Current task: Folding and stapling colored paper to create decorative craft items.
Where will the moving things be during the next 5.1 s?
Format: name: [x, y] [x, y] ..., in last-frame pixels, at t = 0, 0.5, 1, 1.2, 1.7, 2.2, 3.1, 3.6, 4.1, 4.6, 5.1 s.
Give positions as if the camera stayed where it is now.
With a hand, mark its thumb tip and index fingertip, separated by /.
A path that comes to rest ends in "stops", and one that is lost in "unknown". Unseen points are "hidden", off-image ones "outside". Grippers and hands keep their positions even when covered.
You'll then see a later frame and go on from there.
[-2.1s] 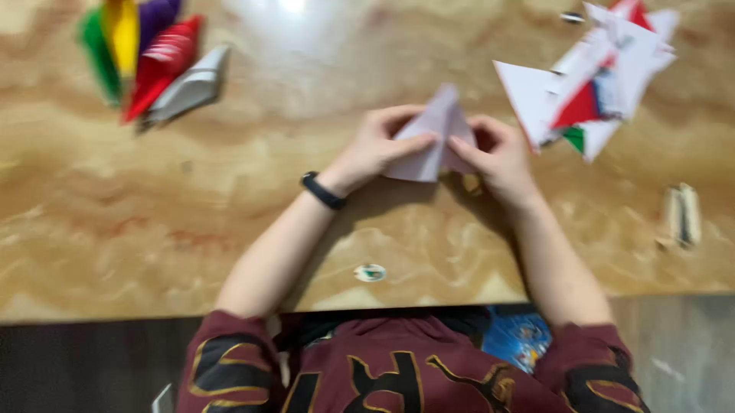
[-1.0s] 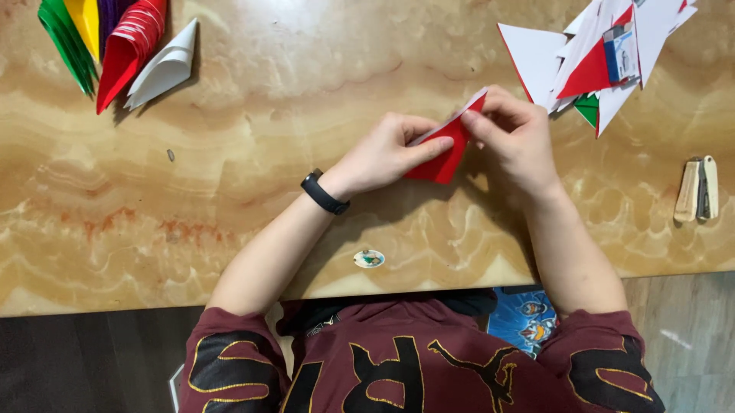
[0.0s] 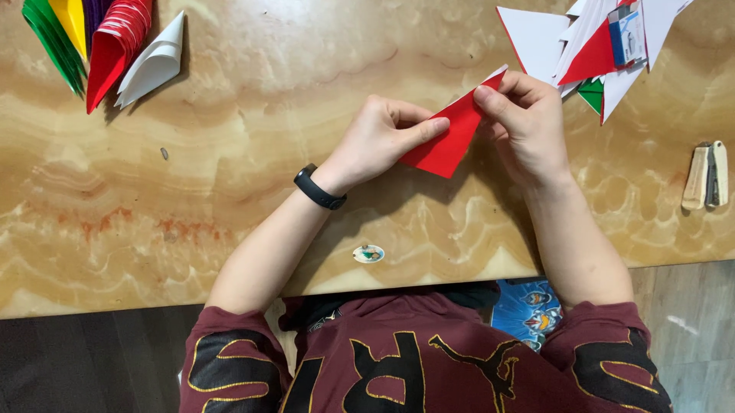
red paper triangle folded into a cone: [454, 133] [456, 133] [458, 132] [458, 133] [457, 133] [431, 166] [459, 73] [431, 122] [424, 126] [422, 117] [422, 120]
left hand: [438, 127]/[446, 132] [438, 130]/[443, 130] [436, 138]/[442, 130] [436, 136]/[442, 130] [437, 134]/[445, 134] [446, 128]/[451, 123] [417, 112]/[431, 97] [413, 143]/[410, 138] [407, 133]/[401, 130] [398, 128]/[396, 125] [402, 129]/[398, 125]
right hand: [486, 94]/[489, 101] [498, 84]/[501, 92] [501, 86]/[502, 92] [501, 86]/[502, 88] [485, 96]/[485, 108] [451, 143]/[453, 143] [462, 113]/[467, 116] [437, 140]/[439, 138] [445, 124]/[447, 106] [442, 138]/[433, 112] [439, 131]/[432, 110]

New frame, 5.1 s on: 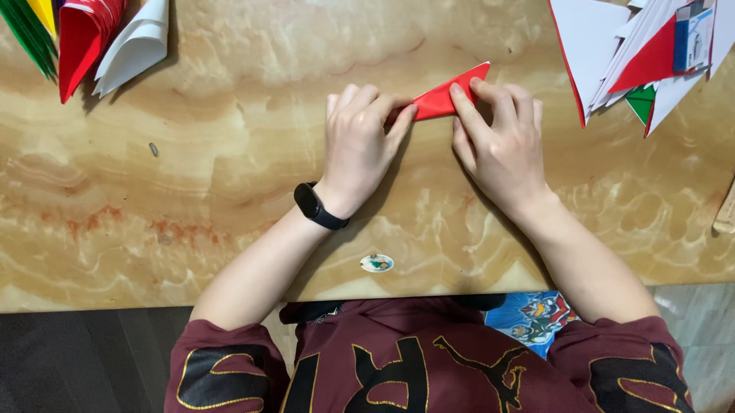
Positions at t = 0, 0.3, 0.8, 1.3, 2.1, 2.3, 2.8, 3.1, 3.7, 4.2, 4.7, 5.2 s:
red paper triangle folded into a cone: [439, 100] [439, 99] [438, 100] [428, 103] [427, 100] [431, 93] [430, 94] [425, 90] [436, 80] [428, 53] [430, 35] [431, 42]
left hand: [415, 109]/[411, 105] [418, 106]/[411, 104] [413, 101]/[408, 101] [412, 112]/[408, 103] [398, 118]/[392, 97] [429, 154]/[436, 108] [423, 140]/[415, 93] [425, 140]/[427, 93] [424, 133]/[410, 77] [427, 100]/[416, 58] [421, 83]/[420, 36] [412, 67]/[410, 28]
right hand: [457, 113]/[451, 89] [458, 112]/[454, 88] [458, 115]/[456, 84] [441, 129]/[437, 87] [443, 128]/[443, 82] [440, 126]/[442, 80] [446, 126]/[442, 78] [440, 125]/[441, 77] [439, 145]/[443, 95] [426, 111]/[425, 71] [430, 112]/[425, 60] [428, 114]/[420, 66]

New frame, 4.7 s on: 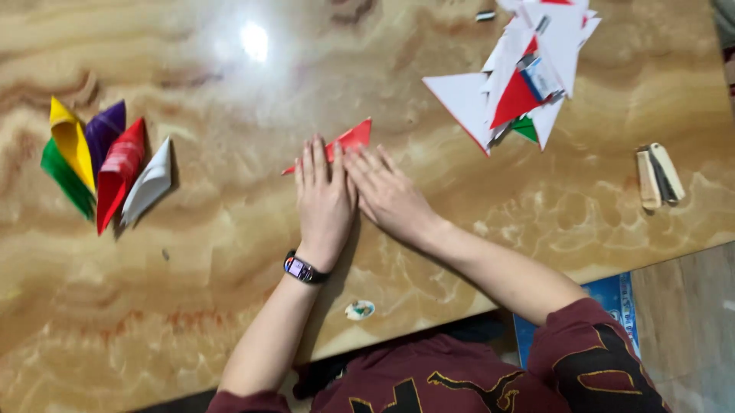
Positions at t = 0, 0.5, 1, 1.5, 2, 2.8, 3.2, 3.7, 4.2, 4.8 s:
red paper triangle folded into a cone: [345, 141] [345, 146] [342, 150] [343, 150] [353, 183] [354, 176] [357, 186] [358, 181] [357, 177] [360, 157]
left hand: [350, 172]/[338, 143] [339, 164]/[327, 141] [343, 168]/[329, 150] [339, 178]/[332, 173] [348, 179]/[351, 166] [339, 179]/[337, 180] [350, 177]/[345, 162] [338, 179]/[343, 175] [346, 184]/[345, 174] [345, 178]/[340, 156]
right hand: [362, 190]/[344, 157] [361, 192]/[341, 162] [360, 191]/[343, 163] [364, 178]/[358, 143] [370, 174]/[366, 167] [360, 180]/[367, 165] [361, 188]/[363, 161] [369, 180]/[367, 179] [368, 170]/[360, 165] [359, 191]/[356, 185]

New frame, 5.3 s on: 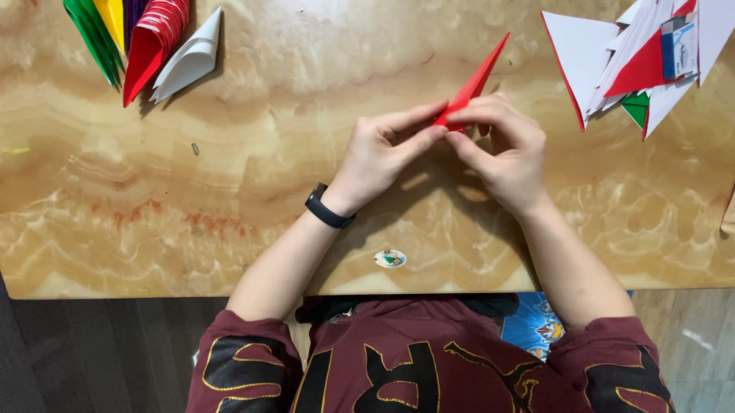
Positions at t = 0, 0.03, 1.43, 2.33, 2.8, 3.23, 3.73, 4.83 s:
red paper triangle folded into a cone: [469, 92] [468, 92] [467, 74] [493, 75] [493, 75] [498, 76] [467, 66] [441, 29]
cream stapler: [729, 216] [729, 216] [729, 216] [729, 216] [729, 216] [729, 216] [729, 216] [616, 68]
left hand: [443, 132]/[443, 101] [445, 135]/[444, 102] [447, 109]/[448, 102] [445, 107]/[448, 95] [444, 107]/[448, 82] [447, 115]/[453, 97] [429, 91]/[428, 84] [407, 67]/[402, 54]
right hand: [443, 133]/[449, 112] [444, 132]/[448, 116] [455, 95]/[467, 84] [450, 111]/[464, 99] [460, 96]/[505, 68] [452, 100]/[455, 95] [463, 94]/[465, 92] [572, 93]/[618, 42]

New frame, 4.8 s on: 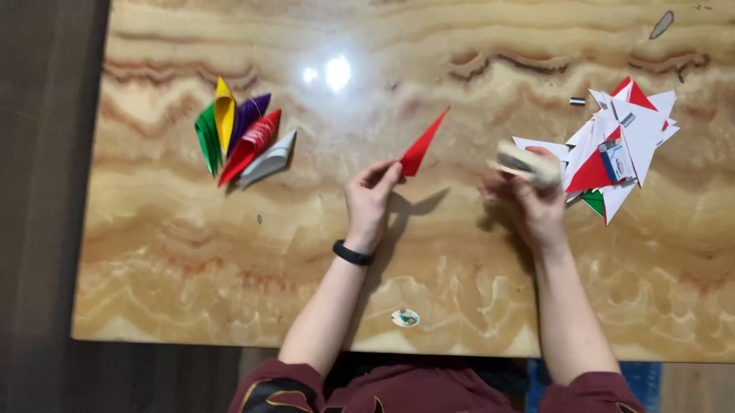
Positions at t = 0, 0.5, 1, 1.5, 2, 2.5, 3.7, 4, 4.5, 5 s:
red paper triangle folded into a cone: [420, 147] [424, 150] [452, 170] [465, 176] [460, 168] [431, 142] [435, 183] [438, 187] [473, 178] [481, 164]
cream stapler: [526, 164] [453, 196] [446, 197] [456, 197] [458, 192] [463, 189] [464, 202] stops
stack of red paper cones: [250, 146] [250, 146] [250, 146] [250, 146] [250, 146] [250, 146] [255, 129] [250, 108] [399, 161] [451, 172]
left hand: [401, 168]/[398, 161] [400, 166]/[397, 159] [421, 186]/[420, 176] [435, 203]/[434, 174] [437, 198]/[437, 168] [413, 175]/[411, 164] [260, 133]/[240, 116] [252, 117]/[248, 99] [370, 149]/[369, 154] [432, 176]/[423, 173]
right hand: [509, 181]/[531, 152] [444, 212]/[470, 161] [430, 219]/[438, 186] [437, 210]/[452, 187] [456, 203]/[452, 181] [457, 196]/[459, 167] [427, 221]/[431, 213] [427, 223]/[432, 216] [445, 201]/[448, 198] [451, 202]/[444, 192]

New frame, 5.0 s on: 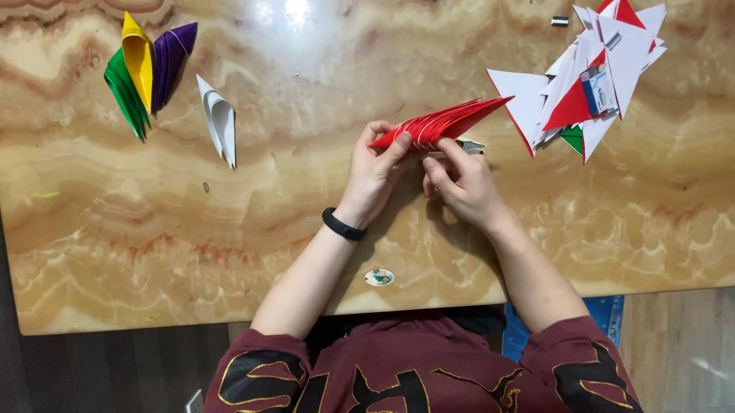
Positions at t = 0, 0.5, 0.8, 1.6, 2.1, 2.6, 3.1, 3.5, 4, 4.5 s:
stack of red paper cones: [427, 127] [409, 138] [150, 113] [160, 104] stops
white-backed red paper triangle: [520, 99] [520, 99] [520, 99] [520, 99] [491, 93] [494, 107] [446, 122] [446, 124] [456, 119] [457, 104]
left hand: [406, 133]/[397, 129] [401, 153]/[407, 136] [162, 122]/[147, 108] [393, 141]/[393, 122] [396, 147]/[399, 128] [404, 153]/[406, 132] outside unknown
right hand: [428, 163]/[420, 152] [416, 187]/[410, 163] [420, 180]/[413, 167] [580, 80]/[581, 70] [493, 110]/[502, 83] [494, 109]/[495, 71] [446, 118]/[439, 99] [454, 112]/[445, 97] [465, 111]/[467, 95] [472, 100]/[478, 80]

